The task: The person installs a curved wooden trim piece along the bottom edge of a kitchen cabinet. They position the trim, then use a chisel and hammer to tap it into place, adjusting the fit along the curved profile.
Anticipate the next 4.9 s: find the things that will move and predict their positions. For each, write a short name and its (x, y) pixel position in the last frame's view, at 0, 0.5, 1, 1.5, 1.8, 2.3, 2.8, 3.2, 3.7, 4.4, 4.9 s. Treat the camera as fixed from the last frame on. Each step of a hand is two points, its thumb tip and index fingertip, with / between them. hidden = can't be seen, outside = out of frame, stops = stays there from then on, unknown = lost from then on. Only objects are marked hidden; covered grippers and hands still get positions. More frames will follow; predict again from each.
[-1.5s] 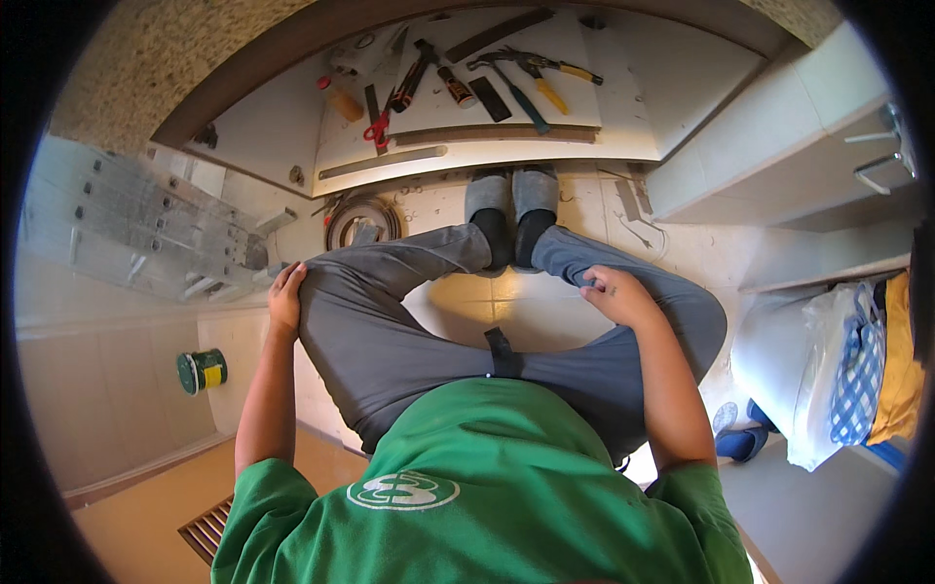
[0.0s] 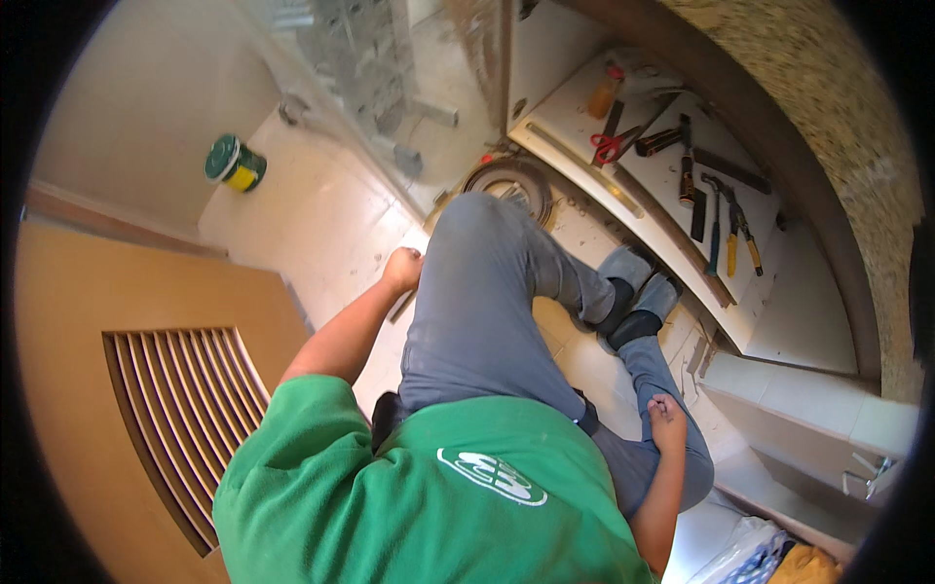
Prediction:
long black-handled tool with brown trim strip: (403, 301) (403, 301) (443, 267) (442, 260) (440, 258) (425, 265) (412, 273) (449, 190) (521, 158) (510, 143) (532, 113)
left hand: (426, 257)/(419, 265) (425, 255)/(413, 267) (440, 274)/(440, 265) (444, 267)/(436, 264) (446, 264)/(437, 260) (435, 266)/(427, 263) (420, 277)/(413, 275) (433, 218)/(428, 203) (509, 177)/(496, 171) (506, 157)/(493, 158) (537, 122)/(525, 126)
right hand: (649, 405)/(653, 400) (654, 408)/(659, 402) (647, 415)/(653, 408) (644, 415)/(649, 409) (643, 414)/(649, 408) (639, 413)/(645, 410) (639, 412)/(646, 406) (657, 417)/(663, 409) (699, 464)/(712, 459) (692, 464)/(702, 461) (693, 465)/(704, 460)

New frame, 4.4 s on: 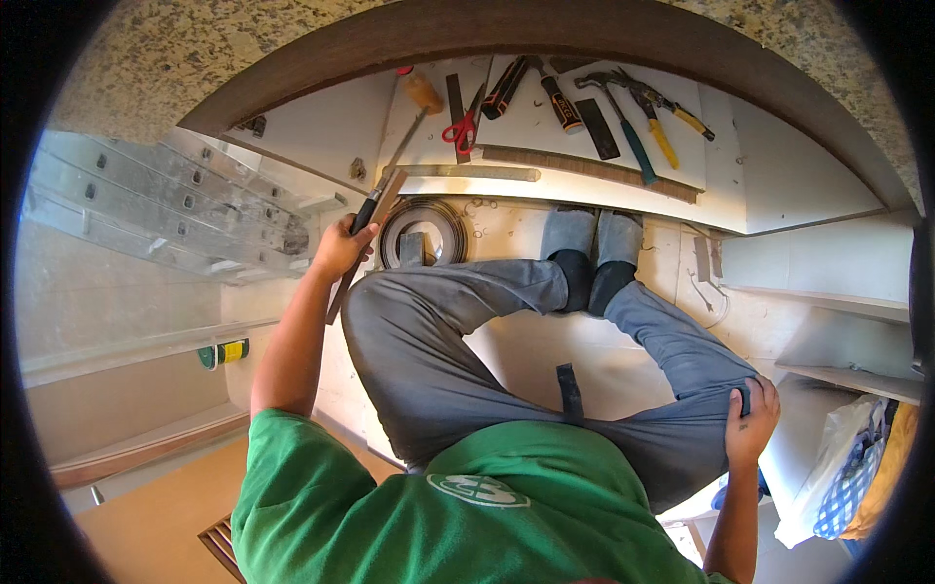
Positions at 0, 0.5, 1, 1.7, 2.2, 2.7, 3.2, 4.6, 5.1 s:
long black-handled tool with brown trim strip: (373, 206) (378, 157) (400, 107) (414, 120) (402, 103) (399, 95) (394, 122) stops
dark gray rectangular block: (412, 248) (412, 248) (412, 248) (412, 248) (412, 248) (412, 248) (412, 248) (419, 113) (420, 131)
left hand: (374, 224)/(368, 230) (385, 164)/(381, 173) (407, 121)/(402, 125) (413, 88)/(405, 89) (404, 134)/(396, 128) (409, 122)/(398, 114) (410, 263)/(397, 252) (437, 119)/(420, 131) (494, 193)/(479, 165)

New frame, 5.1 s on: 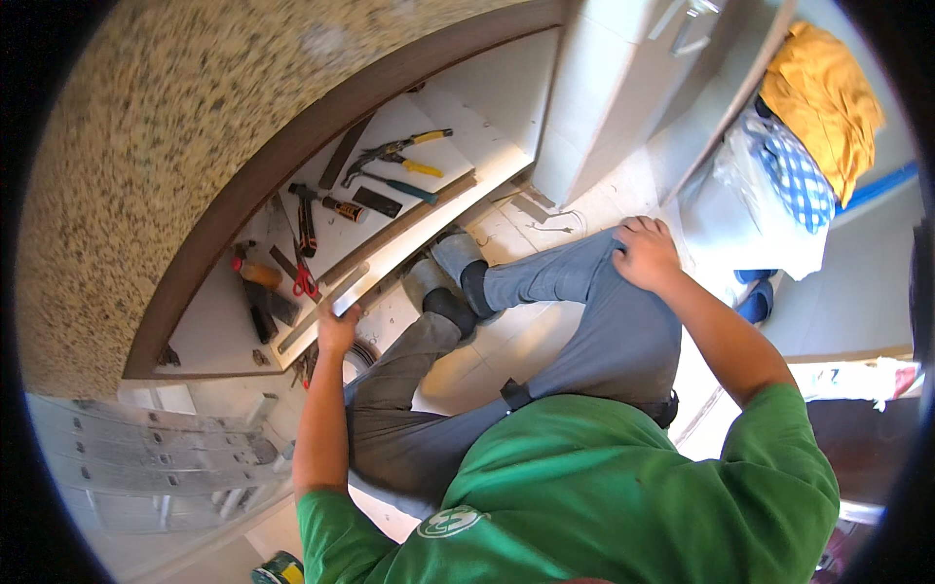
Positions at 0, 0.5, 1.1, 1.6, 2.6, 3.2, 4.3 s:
flat file with black and yellow handle: (326, 201) (326, 201) (326, 201) (326, 201) (326, 201) (326, 201) (361, 203)
left hand: (354, 306)/(333, 297) (369, 342)/(347, 352) (372, 341)/(346, 355) (373, 348)/(349, 358) (386, 342)/(371, 348) (404, 317)/(409, 336) (380, 305)/(388, 322)
right hand: (617, 255)/(619, 238) (543, 302)/(538, 291) (544, 301)/(542, 292) (543, 303)/(545, 294) (558, 299)/(557, 290) (459, 259)/(459, 260) (401, 225)/(397, 209)

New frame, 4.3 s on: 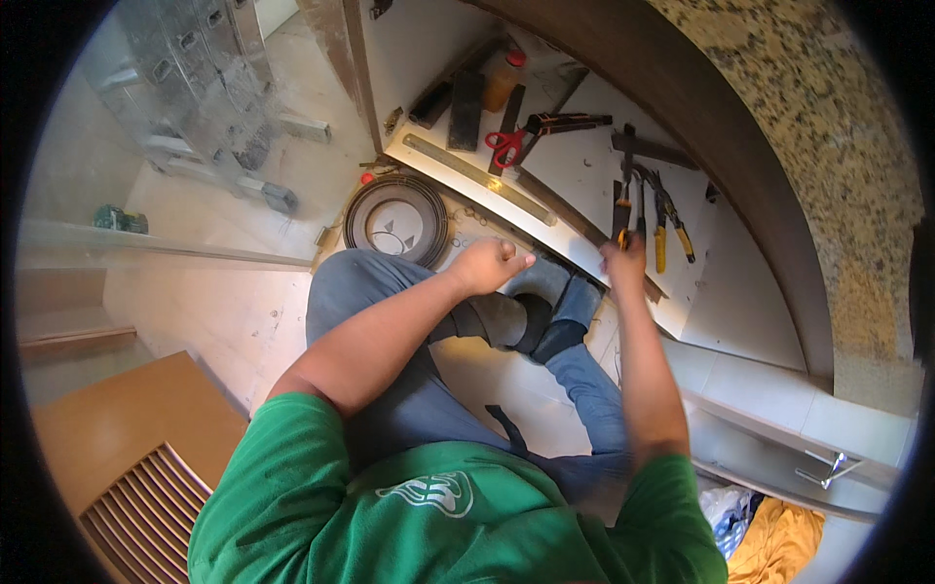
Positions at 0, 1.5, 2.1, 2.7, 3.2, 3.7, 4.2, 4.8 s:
flat file with black and yellow handle: (624, 201) (620, 372) (648, 335) (681, 238) (678, 229) (691, 241) (684, 232) (686, 222)
left hand: (528, 260)/(505, 269) (567, 177)/(557, 168) (602, 233)/(636, 250) (688, 155)/(658, 170) (646, 131)/(656, 163) (645, 130)/(661, 163) (643, 134)/(660, 165) (638, 117)/(659, 151)
right hand: (606, 246)/(616, 233) (580, 399)/(583, 403) (635, 402)/(647, 360) (690, 317)/(697, 286) (696, 313)/(702, 281) (702, 315)/(705, 283) (706, 316)/(710, 284) (704, 295)/(706, 264)

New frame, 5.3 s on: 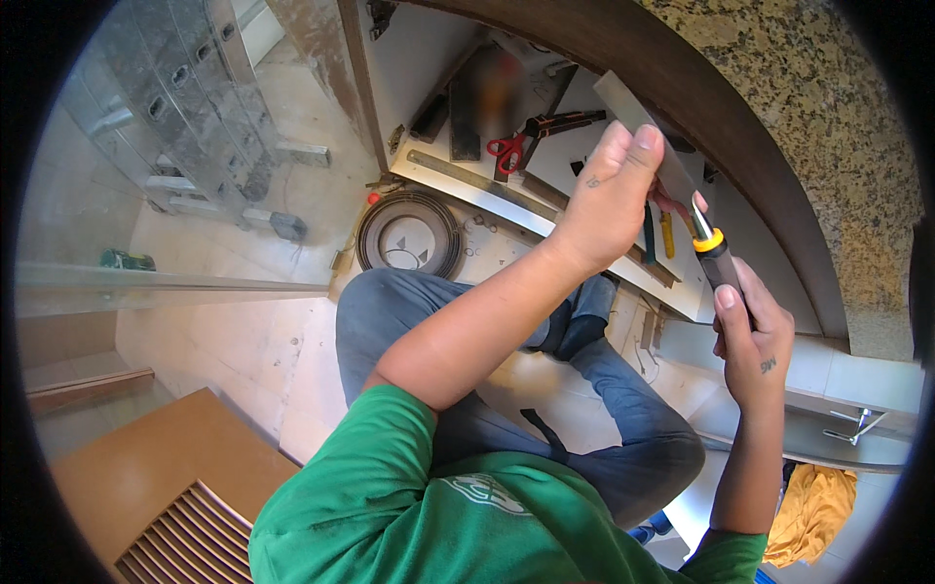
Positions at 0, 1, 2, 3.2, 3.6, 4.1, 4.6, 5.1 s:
flat file with black and yellow handle: (698, 218) (696, 210) (683, 206) (682, 188) (691, 189) (686, 200) (672, 175) (691, 199)
left hand: (643, 123)/(662, 148) (637, 109)/(657, 142) (640, 125)/(659, 152) (634, 104)/(652, 132) (625, 93)/(647, 122) (634, 113)/(640, 152) (621, 98)/(637, 135) (635, 107)/(645, 148)
right hand: (723, 286)/(721, 258) (718, 270)/(715, 247) (702, 277)/(702, 205) (710, 238)/(696, 175) (706, 235)/(691, 180) (708, 250)/(695, 187) (705, 234)/(693, 171) (707, 245)/(696, 185)

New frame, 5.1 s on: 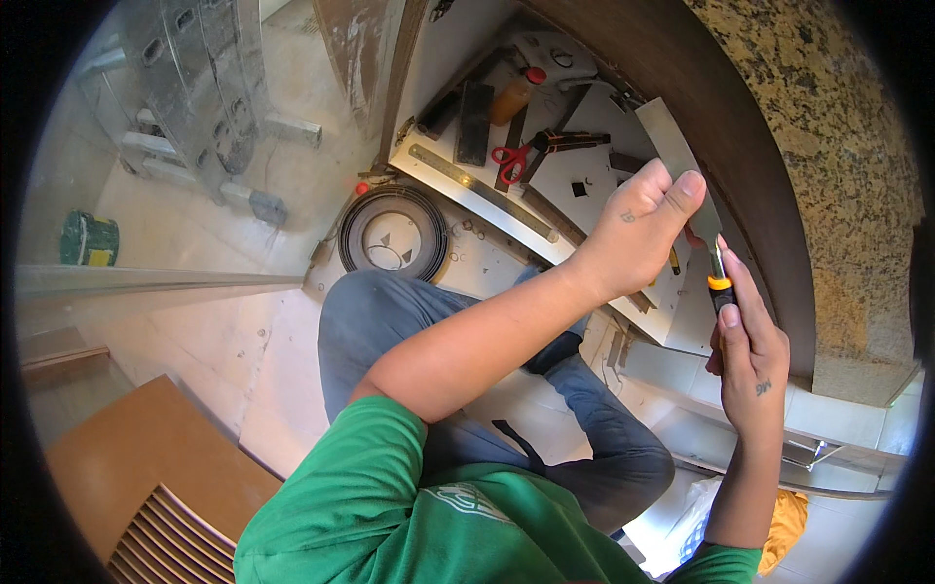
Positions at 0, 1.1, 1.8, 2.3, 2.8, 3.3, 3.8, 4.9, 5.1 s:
flat file with black and yellow handle: (716, 257) (697, 218) (701, 238) (698, 226) (682, 197) (690, 229) (693, 219) (688, 220) (686, 212)
left hand: (694, 168)/(685, 203) (667, 136)/(672, 165) (678, 160)/(669, 192) (678, 148)/(675, 183) (654, 114)/(663, 148) (673, 160)/(670, 195) (678, 146)/(676, 180) (668, 151)/(677, 176) (658, 133)/(671, 158)
right hand: (724, 301)/(722, 244) (721, 273)/(716, 214) (715, 289)/(711, 240) (717, 273)/(714, 216) (705, 255)/(696, 197) (712, 287)/(707, 231) (712, 274)/(707, 214) (711, 279)/(707, 221) (709, 269)/(704, 212)

